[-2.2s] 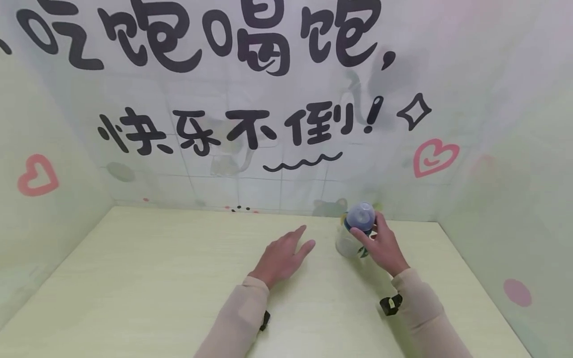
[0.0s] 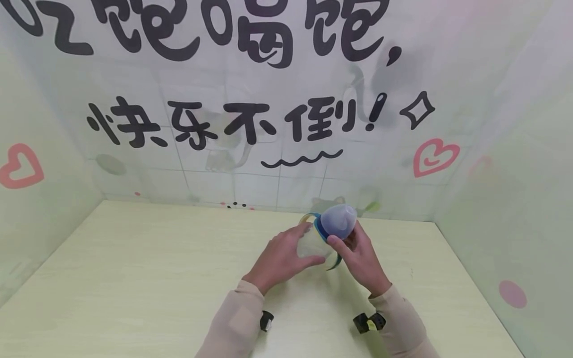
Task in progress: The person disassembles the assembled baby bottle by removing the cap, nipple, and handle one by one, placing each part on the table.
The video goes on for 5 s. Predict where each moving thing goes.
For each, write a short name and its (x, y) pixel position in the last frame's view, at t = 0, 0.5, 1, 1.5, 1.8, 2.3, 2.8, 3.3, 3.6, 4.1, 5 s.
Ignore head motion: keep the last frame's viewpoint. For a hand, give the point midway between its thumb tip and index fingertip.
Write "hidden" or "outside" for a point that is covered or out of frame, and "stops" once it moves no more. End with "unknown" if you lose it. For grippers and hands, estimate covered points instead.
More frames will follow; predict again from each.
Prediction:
translucent dome cap: (339, 220) (339, 221) (341, 225) (340, 225) (338, 225) (344, 222) (366, 214) (353, 225) (345, 231) (341, 243) (337, 257)
left hand: (311, 242) (309, 242) (308, 244) (308, 244) (305, 245) stops
right hand: (324, 226) (325, 227) (330, 228) (329, 227) (326, 228) (332, 224) (353, 215) (340, 226) (332, 234) (324, 244) (322, 256)

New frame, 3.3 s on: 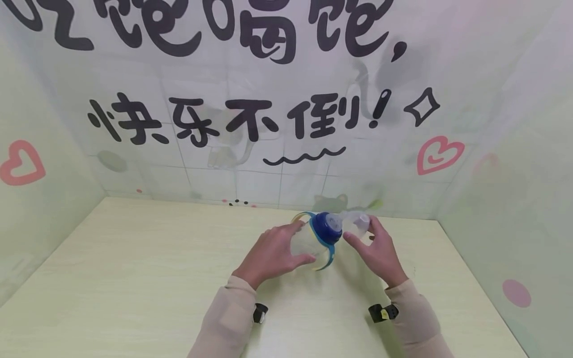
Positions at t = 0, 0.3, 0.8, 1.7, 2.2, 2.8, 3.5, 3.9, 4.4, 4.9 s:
translucent dome cap: (355, 224) (348, 230) (343, 242) (339, 255) (340, 256) (338, 256) hidden hidden hidden hidden
nipple with dark blue collar: (329, 227) (328, 226) (329, 226) (330, 227) (330, 228) (330, 226) (337, 229) (337, 229) (338, 230) (342, 234)
blue and yellow handle ring: (319, 235) (318, 235) (318, 235) (319, 236) (319, 236) (319, 235) (324, 238) (324, 238) (324, 239) (327, 247)
left hand: (302, 241) (301, 241) (303, 241) (303, 242) (303, 243) (303, 241) (307, 245) (308, 244) (310, 244) (314, 248)
right hand: (343, 224) (334, 233) (326, 243) (325, 255) (325, 257) (337, 220) (324, 230) (325, 229) (324, 230) (330, 230)

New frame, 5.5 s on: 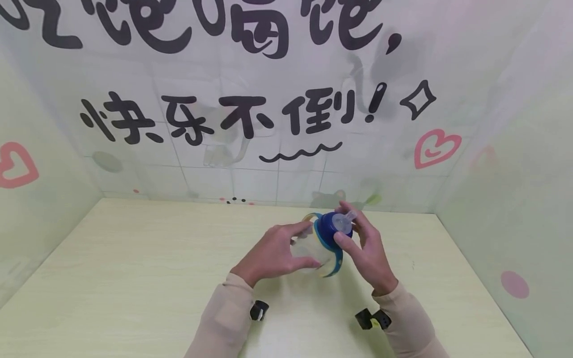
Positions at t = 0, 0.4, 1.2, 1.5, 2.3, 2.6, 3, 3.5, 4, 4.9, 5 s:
right hand: (330, 218) (324, 223) (324, 225) (327, 227) (330, 221) (332, 217) (329, 227) stops

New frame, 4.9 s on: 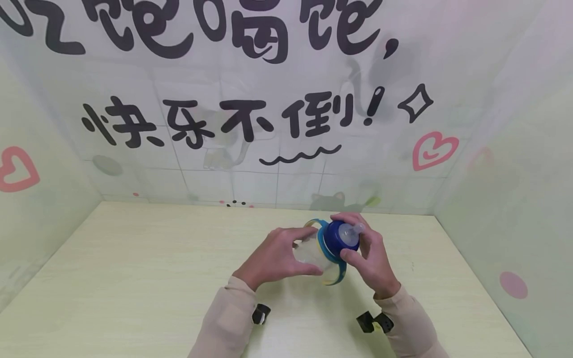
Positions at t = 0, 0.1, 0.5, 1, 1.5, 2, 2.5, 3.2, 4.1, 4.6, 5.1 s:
clear baby bottle body: (312, 252) (311, 252) (310, 250) (310, 248) (308, 247) (309, 248) (313, 246) (310, 240) stops
nipple with dark blue collar: (345, 237) (344, 236) (343, 232) (342, 229) (341, 228) (344, 230) (357, 221) (354, 224) (355, 232) (357, 234) (358, 238)
blue and yellow handle ring: (327, 247) (327, 247) (325, 244) (324, 242) (323, 242) (325, 243) (325, 241) (322, 236) stops
left hand: (313, 251) (314, 251) (312, 249) (309, 246) (310, 247) (312, 248) (310, 247) (307, 240) stops
right hand: (328, 233) (329, 231) (327, 226) (327, 227) (326, 227) (328, 227) (343, 218) (339, 222) (344, 229) (347, 231) (349, 235)

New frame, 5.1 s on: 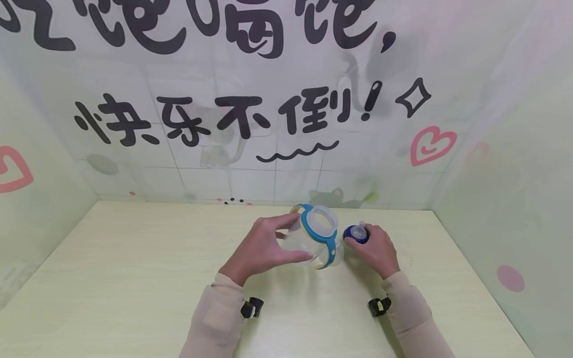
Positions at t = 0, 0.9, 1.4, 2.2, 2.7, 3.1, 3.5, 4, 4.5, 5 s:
nipple with dark blue collar: (356, 235) (353, 245) stops
blue and yellow handle ring: (317, 232) (318, 232) (318, 232) (318, 232) (319, 233) (320, 233) (321, 234) (322, 235) (325, 233) (332, 228)
right hand: (347, 232) (342, 246) (341, 247) (336, 216) (321, 226) (319, 228) (314, 232) (314, 233) (316, 232) (325, 227)

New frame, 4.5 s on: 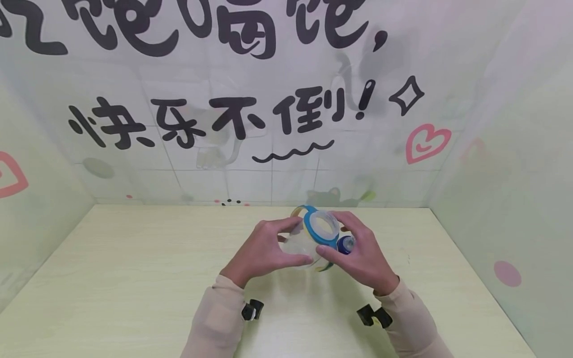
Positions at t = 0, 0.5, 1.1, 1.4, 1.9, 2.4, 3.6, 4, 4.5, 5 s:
blue and yellow handle ring: (321, 232) (328, 226) (341, 218) (348, 213) (354, 212) (358, 221) (359, 235) (359, 239) stops
right hand: (312, 231) (321, 226) (335, 217) (342, 214) (346, 213) (351, 220) (353, 232) (353, 238) (354, 243) (354, 229)

